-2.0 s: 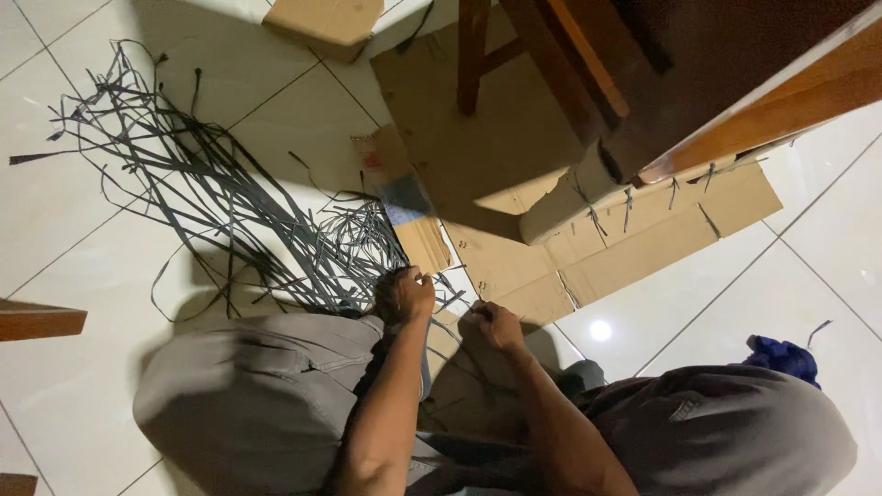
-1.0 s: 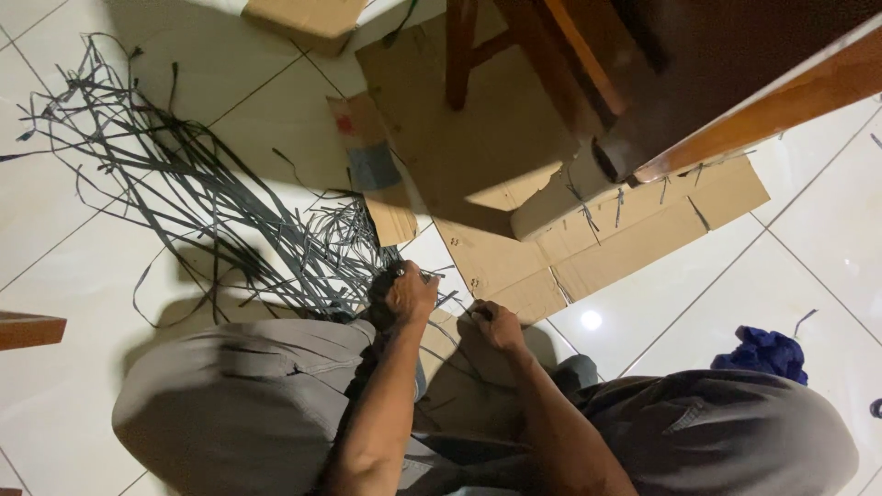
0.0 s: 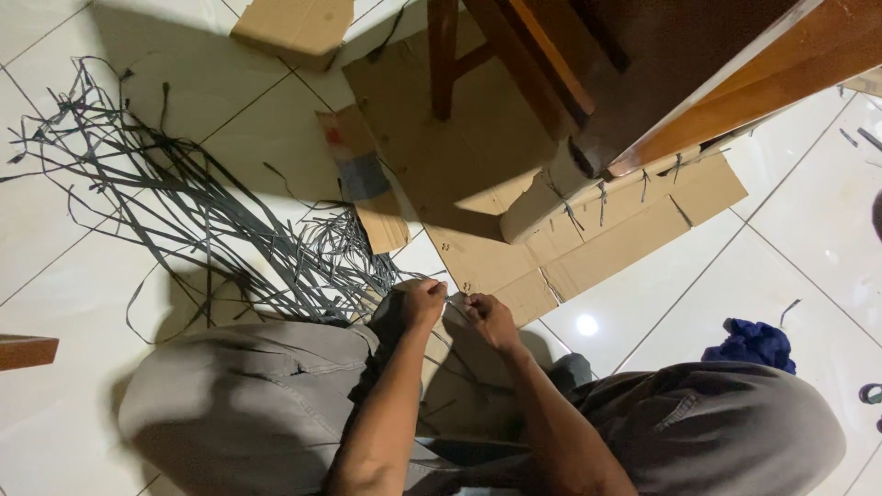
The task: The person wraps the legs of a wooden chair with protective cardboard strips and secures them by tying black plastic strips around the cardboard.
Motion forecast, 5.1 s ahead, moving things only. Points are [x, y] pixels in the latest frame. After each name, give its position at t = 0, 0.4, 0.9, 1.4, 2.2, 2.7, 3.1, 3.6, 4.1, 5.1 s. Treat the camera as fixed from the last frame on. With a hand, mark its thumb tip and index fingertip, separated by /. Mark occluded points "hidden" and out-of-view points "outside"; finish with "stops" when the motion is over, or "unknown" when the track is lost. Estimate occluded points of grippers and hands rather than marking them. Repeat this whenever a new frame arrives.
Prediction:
black plastic tie strip: [456, 296] [482, 285] [514, 289] [566, 286] [541, 209] [552, 206] [544, 233] [542, 233] [553, 234] [554, 235]
left hand: [446, 284]/[441, 284] [476, 287]/[485, 280] [512, 301]/[515, 292] [517, 301]/[520, 292] [526, 182]/[522, 180] [491, 214]/[485, 213] [516, 234]/[510, 233] [539, 228]/[537, 229] [551, 230]/[545, 231] [546, 222]/[536, 222]
right hand: [465, 309]/[467, 302] [490, 292]/[487, 293] [529, 266]/[518, 264] [606, 246]/[599, 241] [554, 201]/[553, 211] [571, 223]/[566, 229] [558, 236]/[550, 241] [544, 245]/[542, 246] [572, 245]/[564, 245] [566, 244]/[562, 242]

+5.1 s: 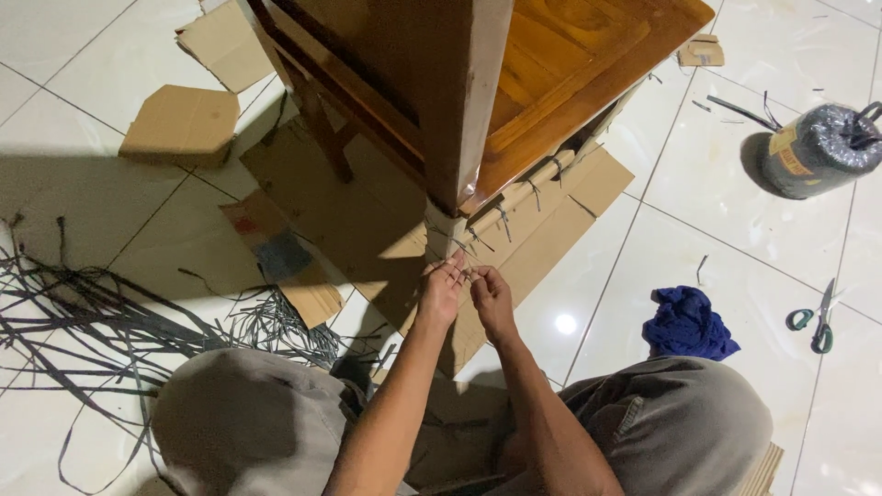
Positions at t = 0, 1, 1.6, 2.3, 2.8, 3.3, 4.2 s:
black plastic tie strip: [463, 267] [452, 272] [452, 272] [450, 271] stops
left hand: [455, 256]/[447, 258] [455, 267]/[452, 269] [450, 273]/[450, 272] [452, 274]/[450, 271] [437, 282]/[441, 277] [433, 279]/[438, 278] [439, 266]/[432, 270]
right hand: [473, 275]/[469, 273] [454, 290]/[446, 294] [466, 275]/[459, 277] [453, 281]/[451, 279] [455, 285]/[449, 277] [454, 288]/[444, 277] [448, 275]/[445, 277]

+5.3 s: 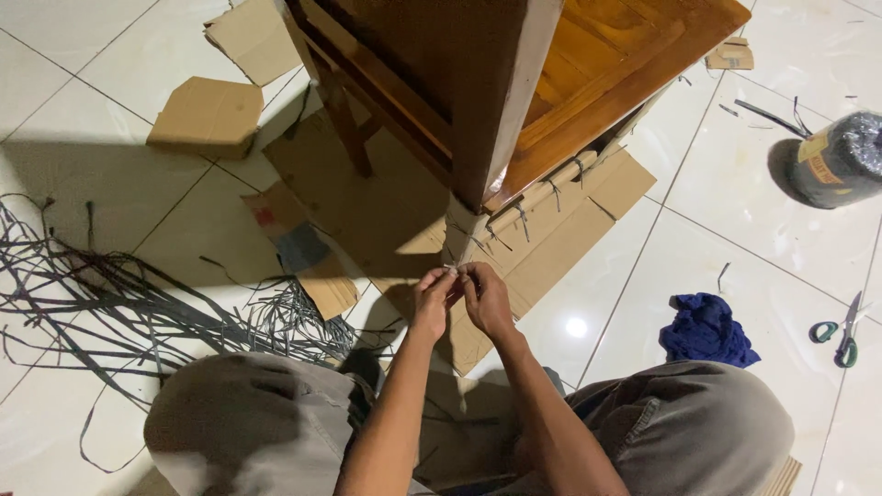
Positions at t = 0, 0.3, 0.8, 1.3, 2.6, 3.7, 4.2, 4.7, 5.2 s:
left hand: [456, 272]/[450, 272] [446, 265]/[438, 265] [439, 258]/[434, 259] [436, 262]/[420, 257] [455, 276]/[457, 278] [459, 268]/[460, 273] stops
right hand: [461, 279]/[458, 272] [464, 279]/[464, 270] [474, 263]/[478, 265] [475, 256]/[485, 260] [467, 271]/[464, 264] [462, 270]/[462, 266] [466, 268]/[465, 264] [469, 266]/[468, 261] [460, 268]/[460, 262]

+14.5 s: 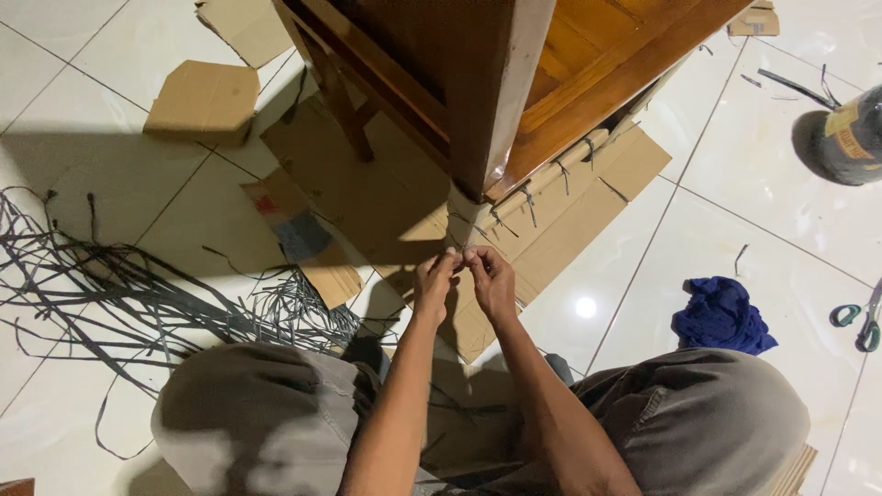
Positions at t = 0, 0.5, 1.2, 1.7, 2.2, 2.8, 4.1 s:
left hand: [452, 250]/[459, 257] [462, 258]/[463, 253] [455, 252]/[453, 250] [453, 249]/[451, 252] [465, 255]/[465, 256] [468, 253]/[463, 253] [389, 292]/[396, 285]
right hand: [466, 253]/[463, 255] [466, 250]/[463, 255] [472, 256]/[471, 263] [473, 261]/[469, 269] [473, 262]/[469, 270] [468, 265]/[466, 275] [455, 322]/[457, 321]

